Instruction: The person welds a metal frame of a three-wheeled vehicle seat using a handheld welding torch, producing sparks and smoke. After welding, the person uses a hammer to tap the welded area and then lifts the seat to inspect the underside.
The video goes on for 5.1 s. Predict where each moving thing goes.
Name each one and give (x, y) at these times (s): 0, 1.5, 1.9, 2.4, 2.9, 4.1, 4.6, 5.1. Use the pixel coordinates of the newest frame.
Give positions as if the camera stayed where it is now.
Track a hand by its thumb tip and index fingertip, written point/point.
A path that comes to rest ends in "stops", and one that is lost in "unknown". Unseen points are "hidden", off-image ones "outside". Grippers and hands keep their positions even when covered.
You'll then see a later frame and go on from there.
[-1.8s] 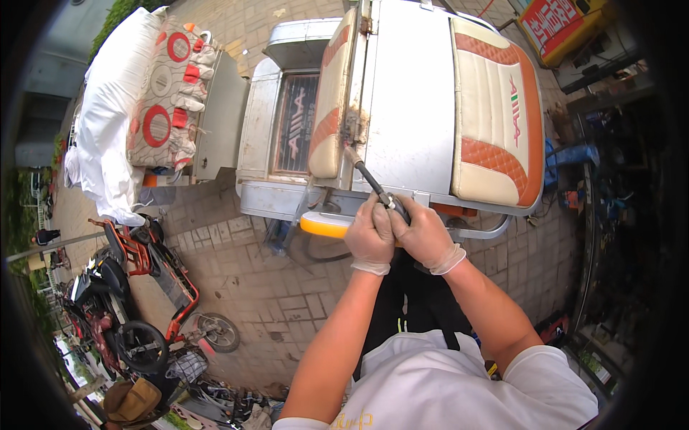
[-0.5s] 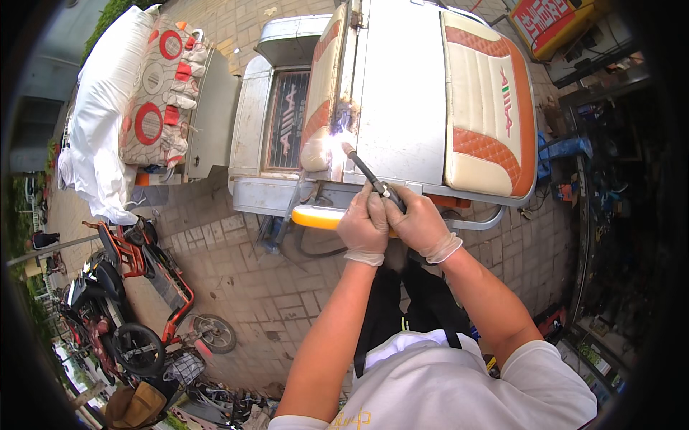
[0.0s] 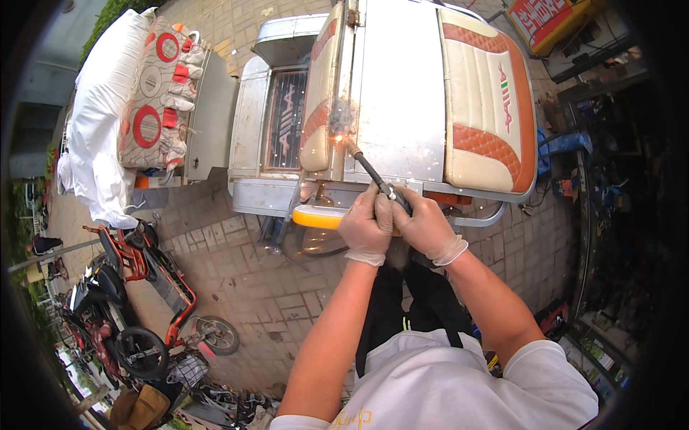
black welding torch: (389, 191) (390, 189) (388, 189) (387, 188) (388, 192) (387, 189) (399, 180) (397, 184)
left hand: (381, 194)/(375, 182) (385, 195)/(376, 179) (381, 193)/(373, 179) (382, 193)/(374, 177) (385, 197)/(378, 183) (384, 197)/(379, 180) (394, 189)/(384, 172) (393, 192)/(383, 175)
right hand: (391, 204)/(392, 192) (391, 203)/(393, 189) (388, 201)/(392, 187) (388, 201)/(392, 189) (390, 206)/(393, 191) (395, 204)/(397, 189) (405, 188)/(405, 178) (399, 195)/(398, 184)

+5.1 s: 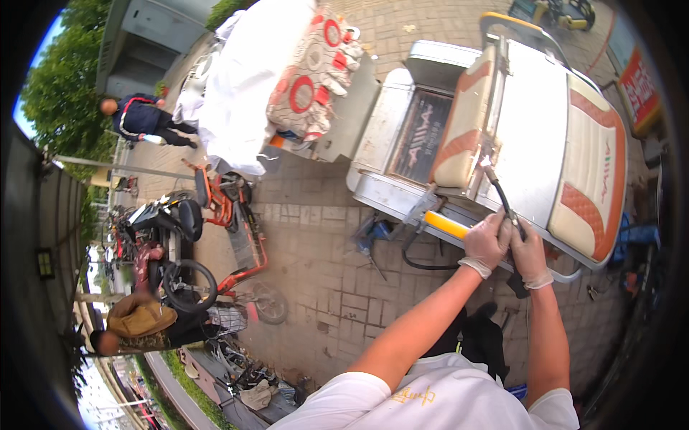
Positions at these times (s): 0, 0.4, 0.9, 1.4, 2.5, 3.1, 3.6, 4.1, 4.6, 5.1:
black welding torch: (512, 218) (507, 219) (507, 219) (516, 230) (558, 277) (558, 268) (566, 274) (560, 293) stops
left hand: (508, 223)/(503, 208) (505, 226)/(502, 211) (503, 224)/(500, 208) (510, 230)/(505, 214) (510, 247)/(512, 234) (506, 243)/(509, 232) (441, 202)/(451, 191) (448, 175)/(466, 165) (440, 174)/(452, 160) (448, 186)/(462, 173)
right hand: (512, 228)/(512, 219) (506, 233)/(509, 223) (505, 232)/(511, 221) (515, 242)/(520, 229) (542, 290)/(550, 273) (545, 284)/(551, 264) (547, 279)/(561, 264) (543, 295)/(559, 282) (538, 292)/(558, 276) (535, 292)/(555, 279)

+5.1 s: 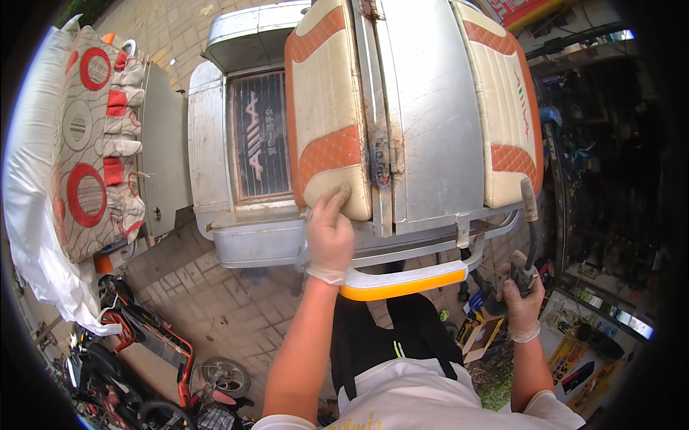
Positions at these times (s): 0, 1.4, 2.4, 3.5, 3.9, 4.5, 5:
black welding torch: (525, 270) (523, 276) (579, 222) (524, 164) (559, 191) (557, 199) (480, 197)
left hand: (337, 216)/(347, 189) (337, 236)/(343, 211) (531, 256)/(533, 227) (512, 219)/(514, 183) (501, 236)/(491, 203) (484, 272)/(483, 246) (462, 269)/(455, 243)
right hand: (504, 282)/(516, 254) (502, 288)/(514, 260) (572, 226)/(567, 225) (518, 169)/(513, 169) (553, 199)/(546, 196) (539, 223)/(538, 213) (465, 226)/(496, 187)

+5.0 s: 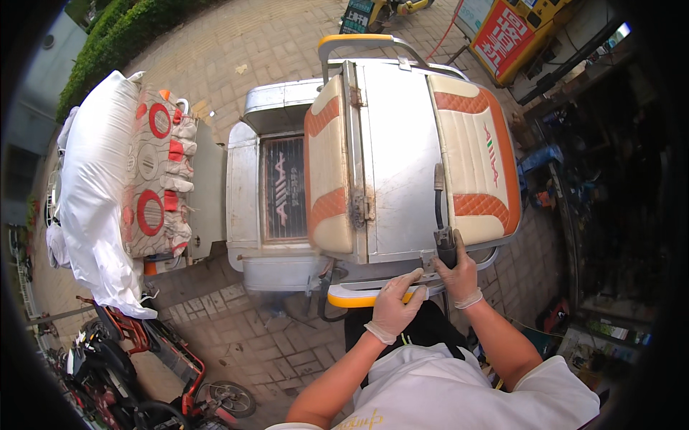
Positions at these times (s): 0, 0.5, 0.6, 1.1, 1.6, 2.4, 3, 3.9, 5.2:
black welding torch: (444, 236) (423, 281) (426, 272) (428, 258) (435, 253) (440, 253) (432, 254) (407, 320) (371, 379)
long metal-handled hammer: hidden hidden hidden hidden (436, 316) (436, 316) (432, 311) (428, 308) (532, 222)
left hand: (424, 290)/(419, 271) (430, 309)/(422, 299) (430, 317)/(424, 309) (354, 341)/(352, 338) (360, 338)/(353, 332) (320, 290)/(304, 291) (389, 320)/(386, 302) (411, 339)/(413, 333) (428, 374)/(421, 366)
right hand: (432, 260)/(458, 227) (442, 299)/(431, 274) (435, 287)/(428, 260) (433, 268)/(428, 245) (448, 268)/(448, 245) (457, 268)/(450, 245) (439, 275)/(438, 252) (439, 319)/(441, 318) (540, 275)/(533, 268)

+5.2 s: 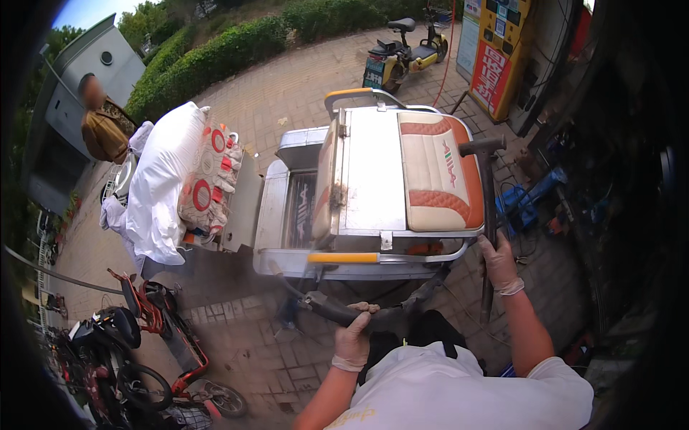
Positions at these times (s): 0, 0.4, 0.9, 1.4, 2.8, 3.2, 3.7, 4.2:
black welding torch: (315, 303) (323, 269) (336, 259) (341, 251) (345, 260) stops
long metal-handled hammer: (489, 210) (376, 150) (386, 156) (380, 148) (357, 160) (358, 165) (352, 169) (355, 158)
left hand: (367, 316)/(361, 307) (362, 273)/(354, 266) (371, 261)/(348, 258) (373, 253)/(334, 254) (382, 266)/(357, 253) (382, 267)/(348, 253) (381, 266)/(348, 254) (383, 267)/(360, 254)
right hand: (481, 239)/(480, 239) (367, 150)/(377, 159) (381, 161)/(389, 166) (374, 151)/(379, 158) (346, 154)/(349, 167) (348, 162)/(353, 174) (341, 166)/(347, 177) (344, 156)/(353, 163)

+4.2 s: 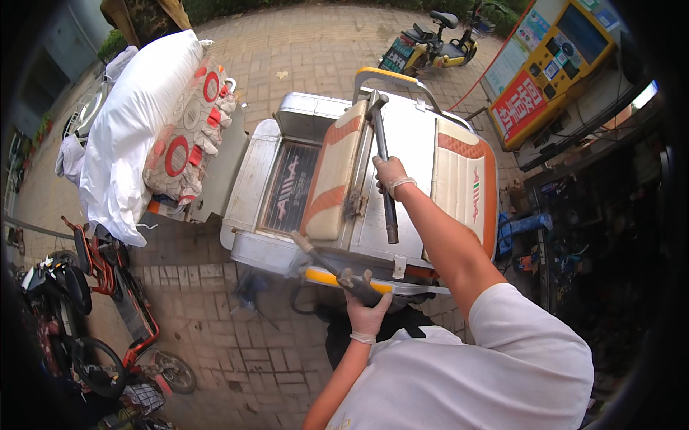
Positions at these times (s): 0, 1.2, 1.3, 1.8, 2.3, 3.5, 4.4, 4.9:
black welding torch: (349, 279) (345, 278) (344, 278) (350, 284) (409, 243) (410, 310) (372, 363) (394, 391)
long metal-handled hammer: (384, 159) (405, 172) (428, 180) (458, 209) (461, 215) (461, 215) (461, 215) (452, 211)
left hand: (390, 295)/(365, 274) (387, 295)/(355, 273) (385, 295)/(348, 271) (398, 297)/(379, 277) (435, 278)/(423, 266) (382, 351)/(373, 338) (418, 367)/(406, 354) (437, 377)/(424, 368)
right hand: (374, 153)/(379, 164) (395, 172)/(399, 184) (419, 184)/(424, 193) (460, 227)/(469, 224) (415, 277)/(404, 265) (403, 331)/(399, 322) (421, 326)/(415, 298) (448, 232)/(454, 223)

